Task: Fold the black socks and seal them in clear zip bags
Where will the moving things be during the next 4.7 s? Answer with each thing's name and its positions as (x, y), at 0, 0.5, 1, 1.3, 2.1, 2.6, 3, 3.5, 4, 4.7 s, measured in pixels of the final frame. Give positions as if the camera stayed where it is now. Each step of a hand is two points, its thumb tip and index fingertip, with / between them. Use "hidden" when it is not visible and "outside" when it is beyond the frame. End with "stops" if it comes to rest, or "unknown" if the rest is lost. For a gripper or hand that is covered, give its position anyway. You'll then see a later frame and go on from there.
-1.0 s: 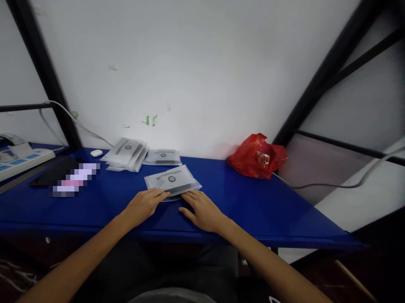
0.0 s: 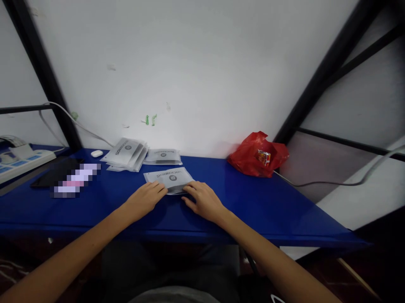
frosted zip bag with black garment: (170, 180) (168, 184) (168, 184) (169, 182) (167, 184) (168, 184) (170, 186) (171, 180) (173, 183) (190, 179)
left hand: (157, 193)/(166, 194) (158, 185)/(160, 182) (152, 186)/(156, 186) (152, 186)/(157, 187) (164, 188)/(168, 194) (154, 187)/(157, 188) (162, 190)/(167, 192) (151, 183)/(155, 186) (165, 195)/(165, 180) (160, 189)/(158, 180)
right hand: (184, 198)/(182, 192) (180, 190)/(176, 189) (184, 188)/(180, 189) (185, 189)/(181, 190) (175, 191)/(170, 192) (182, 191)/(177, 191) (176, 193)/(171, 192) (197, 187)/(194, 188) (182, 194)/(182, 179) (193, 186)/(191, 175)

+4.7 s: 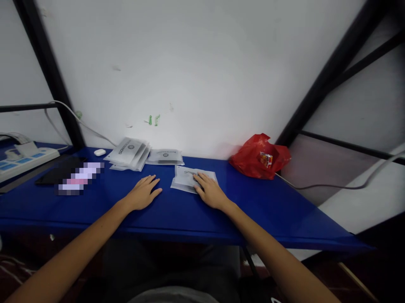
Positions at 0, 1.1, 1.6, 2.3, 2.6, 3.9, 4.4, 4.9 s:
frosted zip bag with black garment: (192, 179) (200, 163) stops
frosted zip bag with logo: (128, 152) (128, 152) (128, 152) (128, 152) (128, 152) (126, 156) (156, 190) (166, 181)
left hand: (162, 189)/(160, 180) (161, 190)/(161, 181) (161, 190)/(160, 180) (161, 190)/(160, 181) (159, 188)/(158, 180) (139, 169)/(142, 168) (162, 209)/(170, 210) (159, 193)/(166, 191)
right hand: (195, 186)/(193, 176) (196, 163)/(198, 158) (192, 161)/(197, 155) (191, 169)/(194, 161) (187, 187)/(188, 178) (189, 188)/(189, 179) (193, 182)/(189, 176) (186, 188)/(183, 186)

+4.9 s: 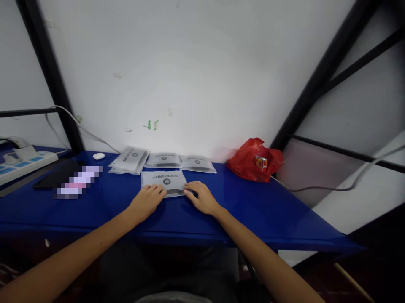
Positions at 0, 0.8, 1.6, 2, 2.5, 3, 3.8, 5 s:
frosted zip bag with logo: (165, 183) (163, 179) (164, 180) (166, 179) (167, 179) (171, 182) (174, 199) (175, 201)
left hand: (157, 196)/(164, 194) (162, 190)/(169, 190) (175, 191)/(174, 193) (175, 192)/(173, 194) (169, 191)/(169, 192) (154, 198)/(152, 200) (175, 182)/(174, 178) (173, 181)/(173, 179)
right hand: (184, 191)/(181, 189) (189, 189)/(186, 190) (188, 190)/(185, 191) (187, 191)/(185, 192) (189, 190)/(186, 192) (197, 185)/(193, 186) (190, 190)/(189, 188) (180, 193)/(177, 185)

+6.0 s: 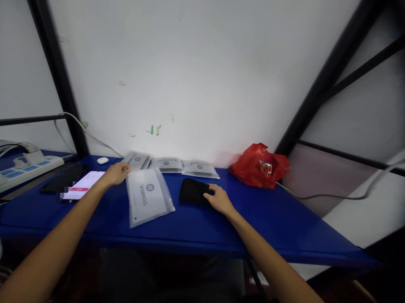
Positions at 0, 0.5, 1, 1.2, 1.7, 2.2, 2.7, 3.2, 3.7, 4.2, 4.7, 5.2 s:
frosted zip bag with logo: (149, 196) (122, 190) (118, 193) (116, 193) stops
black fabric garment: (194, 193) (194, 192) (192, 192) (192, 192) (189, 191) (189, 191) (189, 191) (191, 190) (191, 190) (192, 199) (192, 201) (180, 207)
left hand: (127, 172)/(130, 174) (119, 165)/(120, 168) (153, 178)/(151, 177) (149, 187)/(153, 186) (156, 185)/(161, 179) (169, 186)/(165, 179) (167, 184)/(167, 178) (199, 200)/(197, 189) (192, 200)/(193, 198) (197, 212)/(197, 198) (199, 211)/(200, 208) (155, 183)/(152, 175)
right hand: (206, 194)/(203, 193) (203, 194)/(202, 192) (201, 194)/(203, 194) (201, 193)/(203, 194) (208, 181)/(204, 181) (209, 190)/(211, 184) unknown

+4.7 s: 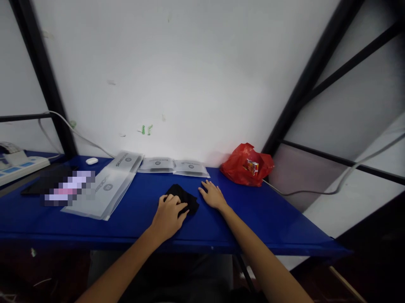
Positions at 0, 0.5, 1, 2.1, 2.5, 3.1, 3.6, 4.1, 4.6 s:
black fabric garment: (182, 199) (170, 205) (166, 201) (176, 190) (175, 189) (177, 207) (174, 200) (177, 200) (176, 189)
left hand: (187, 209)/(189, 206) (144, 182)/(141, 174) (160, 201)/(158, 200) (161, 189)/(159, 183) (157, 179)/(159, 180) (160, 209)/(162, 205) (159, 206)/(159, 201) (159, 207)/(157, 199) (159, 195)/(157, 190)
right hand: (199, 188)/(202, 182) (200, 188)/(202, 182) (177, 210)/(179, 206) (194, 190)/(194, 187) (197, 184)/(195, 183) (201, 198)/(199, 199) (195, 194)/(192, 193) (199, 204)/(198, 199) (192, 194)/(188, 187)

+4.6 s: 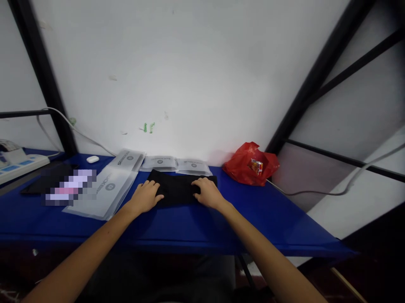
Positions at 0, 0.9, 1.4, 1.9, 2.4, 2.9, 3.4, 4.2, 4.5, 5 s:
black fabric garment: (179, 189) (179, 203) (179, 205) (177, 204) (177, 203) (177, 199) (177, 198) (176, 197) (176, 203) (176, 198)
left hand: (162, 195)/(159, 190) (166, 193)/(163, 185) (159, 191)/(158, 185) (160, 192)/(157, 184) (161, 192)/(158, 182) (160, 189)/(158, 181) (159, 186)/(158, 181) (141, 217)/(151, 218) (142, 217)/(147, 218) (146, 196)/(148, 192)
right hand: (195, 195)/(191, 187) (200, 190)/(201, 184) (220, 187)/(223, 190) (206, 191)/(209, 184) (206, 191)/(209, 184) (206, 189)/(208, 182) (211, 187)/(212, 179) (204, 216)/(197, 213) (203, 217)/(200, 218) (197, 198)/(199, 199)

